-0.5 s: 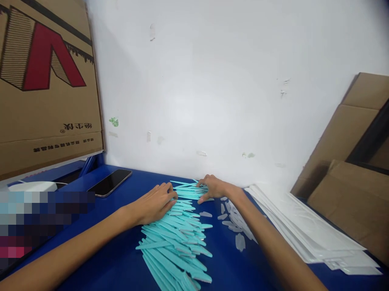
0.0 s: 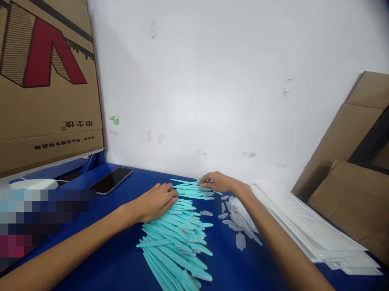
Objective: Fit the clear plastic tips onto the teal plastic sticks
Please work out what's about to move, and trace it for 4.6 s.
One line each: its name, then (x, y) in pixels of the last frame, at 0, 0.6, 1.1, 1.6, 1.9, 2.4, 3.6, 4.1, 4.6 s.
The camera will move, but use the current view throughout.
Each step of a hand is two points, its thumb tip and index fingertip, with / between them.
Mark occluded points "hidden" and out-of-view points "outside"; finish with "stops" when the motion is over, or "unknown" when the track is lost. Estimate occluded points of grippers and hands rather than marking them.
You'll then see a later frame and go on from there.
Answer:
bunch of teal plastic sticks: (192, 192) (190, 193) (189, 190) (187, 186) (179, 190) (180, 181) (171, 197) (177, 204) (174, 198)
left hand: (177, 199)/(176, 203) (177, 199)/(176, 203) (178, 199)/(176, 203) (176, 192)/(176, 194) (173, 193)/(177, 185) (169, 188)/(168, 189) (168, 201)/(168, 199) (172, 217)/(169, 219) (171, 201)/(167, 203)
right hand: (202, 187)/(199, 186) (201, 205)/(198, 191) unknown

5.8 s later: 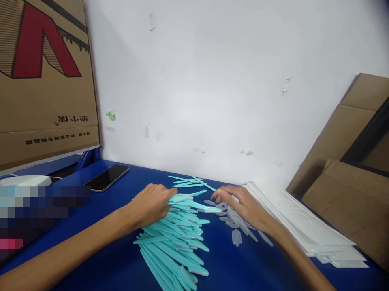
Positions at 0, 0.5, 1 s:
bunch of teal plastic sticks: (174, 199) (172, 191) (172, 196)
single teal plastic stick: (201, 207) (214, 193) (206, 188)
left hand: (162, 203)/(169, 203) (158, 194)/(167, 192) (164, 202)/(176, 189)
right hand: (216, 194)/(212, 202) (227, 192)/(228, 202) (219, 191)/(219, 201)

